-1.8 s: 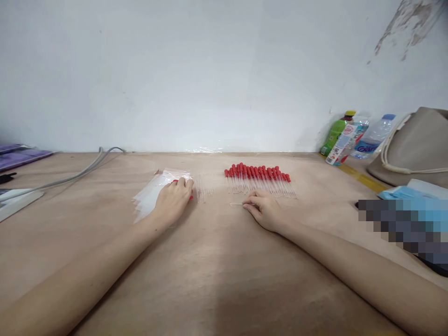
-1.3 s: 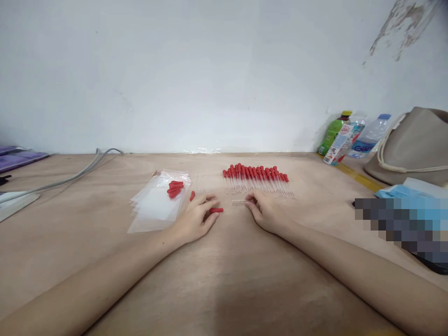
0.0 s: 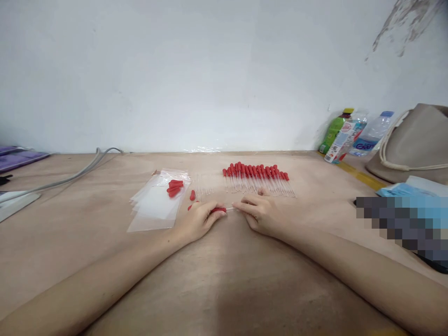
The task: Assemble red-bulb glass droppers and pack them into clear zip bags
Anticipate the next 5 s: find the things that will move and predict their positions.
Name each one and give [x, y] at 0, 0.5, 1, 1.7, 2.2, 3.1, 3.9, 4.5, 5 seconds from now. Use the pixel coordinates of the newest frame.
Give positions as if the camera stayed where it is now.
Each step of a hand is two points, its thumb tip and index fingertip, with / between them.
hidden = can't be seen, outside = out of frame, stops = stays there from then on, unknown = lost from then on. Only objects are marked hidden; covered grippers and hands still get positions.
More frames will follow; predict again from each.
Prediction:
red rubber bulb: [219, 210] [218, 205] [219, 212] [244, 172] [225, 168] hidden hidden hidden hidden
clear glass dropper tube: [232, 208] [234, 205] [232, 212] [253, 182] [227, 182] hidden hidden hidden hidden
red rubber bulb: [190, 207] [190, 207] [190, 207] [190, 207] [190, 207] hidden hidden [215, 207] [216, 206]
clear glass dropper tube: hidden hidden hidden hidden hidden hidden [211, 180] [235, 205] [231, 206]
left hand: [224, 212]/[226, 212] [223, 210]/[225, 196] [226, 216]/[230, 199] [225, 220]/[230, 208] [223, 229]/[232, 210] [220, 219]/[223, 219] [195, 201]/[202, 198] [223, 210]/[223, 206] [224, 210]/[224, 209]
right hand: [245, 207]/[233, 208] [242, 207]/[237, 205] [239, 212]/[239, 217] [255, 182]/[254, 186] [226, 174]/[229, 175] [205, 189]/[207, 190] [213, 177]/[216, 181] [246, 208]/[241, 207] [241, 210]/[236, 209]

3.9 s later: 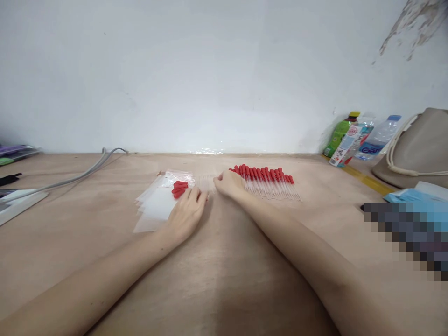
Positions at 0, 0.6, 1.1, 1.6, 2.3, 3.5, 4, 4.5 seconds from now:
red rubber bulb: hidden [222, 209] [223, 209] [226, 215] [225, 214] [221, 215] [233, 205] [226, 169]
clear glass dropper tube: [215, 182] [240, 207] [236, 208] [237, 214] [235, 214] [233, 214] [246, 206] [229, 184]
left hand: [199, 202]/[206, 200] [228, 212]/[228, 208] [229, 212]/[229, 211] [229, 217]/[230, 216] [228, 217]/[228, 216] [227, 217]/[231, 197] [226, 218]/[228, 203] [227, 228]/[236, 211]
right hand: [217, 179]/[220, 183] [251, 211]/[245, 209] [246, 213]/[241, 212] [246, 212]/[241, 213] [244, 212]/[246, 219] [239, 213]/[244, 222] [252, 205]/[251, 211] [228, 179]/[231, 183]

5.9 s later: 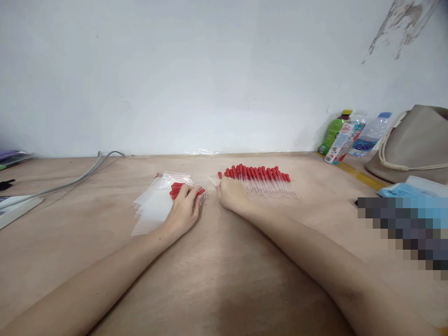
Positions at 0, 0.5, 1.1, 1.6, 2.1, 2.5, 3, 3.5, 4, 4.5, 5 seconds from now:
red rubber bulb: [200, 191] [219, 211] [221, 207] [223, 211] [224, 213] [221, 210] [222, 215] [221, 213] [243, 173] [224, 173] hidden
clear glass dropper tube: [214, 183] [242, 207] [238, 206] [235, 211] [236, 213] [237, 208] [236, 214] [234, 212] [251, 186] hidden hidden
left hand: [200, 196]/[203, 187] [220, 213]/[225, 211] [224, 209]/[226, 208] [227, 214]/[228, 213] [229, 216]/[229, 216] [227, 214]/[227, 200] [229, 219]/[231, 202] [227, 217]/[231, 202] [230, 230]/[237, 210] [226, 231]/[233, 210] [193, 187]/[194, 182]
right hand: [219, 187]/[222, 187] [252, 210]/[251, 205] [247, 208]/[246, 210] [244, 212]/[242, 215] [245, 210]/[242, 214] [249, 209]/[245, 211] [245, 213]/[241, 217] [241, 213]/[240, 218] [251, 187]/[251, 191] [223, 177]/[227, 181] [211, 184]/[215, 186]

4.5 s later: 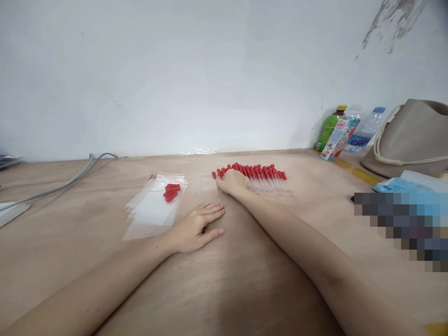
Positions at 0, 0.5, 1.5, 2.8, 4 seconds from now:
red rubber bulb: hidden hidden [193, 188] [195, 185] [220, 210]
left hand: [222, 232]/[229, 210] [188, 188]/[188, 183] [194, 187]/[196, 185] [201, 187]/[202, 180] [224, 213]/[228, 212]
right hand: [218, 177]/[223, 180] [206, 184]/[211, 186] [237, 210]/[239, 211] [248, 202]/[244, 199] [240, 210]/[234, 211]

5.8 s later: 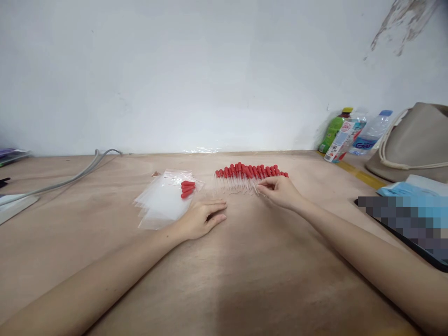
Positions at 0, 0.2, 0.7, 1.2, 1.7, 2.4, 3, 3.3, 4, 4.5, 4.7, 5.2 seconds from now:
red rubber bulb: [247, 174] [240, 169] [228, 169] hidden hidden hidden hidden hidden hidden hidden hidden hidden
clear glass dropper tube: [257, 185] [246, 183] [232, 183] hidden hidden hidden hidden hidden hidden hidden hidden hidden
red rubber bulb: hidden hidden hidden [184, 185] [181, 185] [218, 205] [218, 205] [220, 204] [221, 209] [221, 210] [221, 211] [223, 215]
clear glass dropper tube: hidden hidden hidden [206, 191] [220, 205] [239, 211] [242, 204] [236, 204] [235, 210] [236, 210] [236, 211] [236, 215]
left hand: [225, 216]/[231, 206] [225, 217]/[233, 206] [224, 217]/[232, 206] [192, 182]/[193, 180] [188, 184]/[188, 183] [216, 206]/[224, 206] [222, 206]/[224, 207] [223, 206]/[224, 208] [226, 212]/[227, 212] [228, 214]/[230, 210] [228, 216]/[230, 202] [230, 221]/[231, 202]
right hand: [259, 188]/[257, 192] [245, 179]/[248, 186] [227, 175]/[235, 179] [206, 190]/[215, 192] [219, 211]/[229, 208] [251, 212]/[253, 213] [251, 206]/[249, 208] [246, 208]/[244, 209] [243, 212]/[241, 215] [245, 212]/[244, 215] [245, 214]/[242, 215] [243, 215]/[245, 222]

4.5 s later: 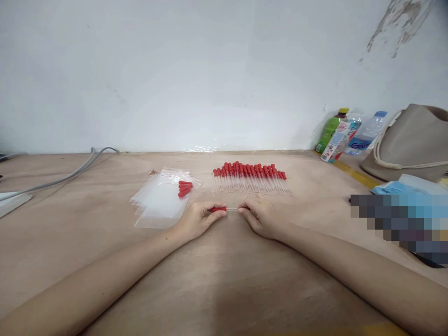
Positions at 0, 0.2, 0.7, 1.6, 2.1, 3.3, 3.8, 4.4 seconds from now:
red rubber bulb: [218, 209] [218, 210] [220, 213] [244, 173] [220, 166] hidden hidden hidden
clear glass dropper tube: [233, 209] [233, 210] [233, 214] [256, 182] [223, 181] hidden hidden hidden
red rubber bulb: hidden hidden hidden hidden hidden [187, 187] [191, 189] [215, 203]
clear glass dropper tube: hidden hidden hidden hidden hidden [213, 195] [212, 197] [241, 195]
left hand: [225, 213]/[227, 209] [225, 215]/[227, 201] [226, 219]/[228, 201] [224, 216]/[230, 207] [222, 219]/[231, 211] [187, 190]/[185, 189] [192, 189]/[193, 188] [220, 206]/[219, 203]
right hand: [242, 210]/[240, 214] [242, 212]/[239, 214] [239, 214]/[242, 220] [256, 184]/[256, 189] [223, 175]/[225, 180] [218, 202]/[224, 205] [222, 203]/[227, 196] [252, 198]/[250, 199]

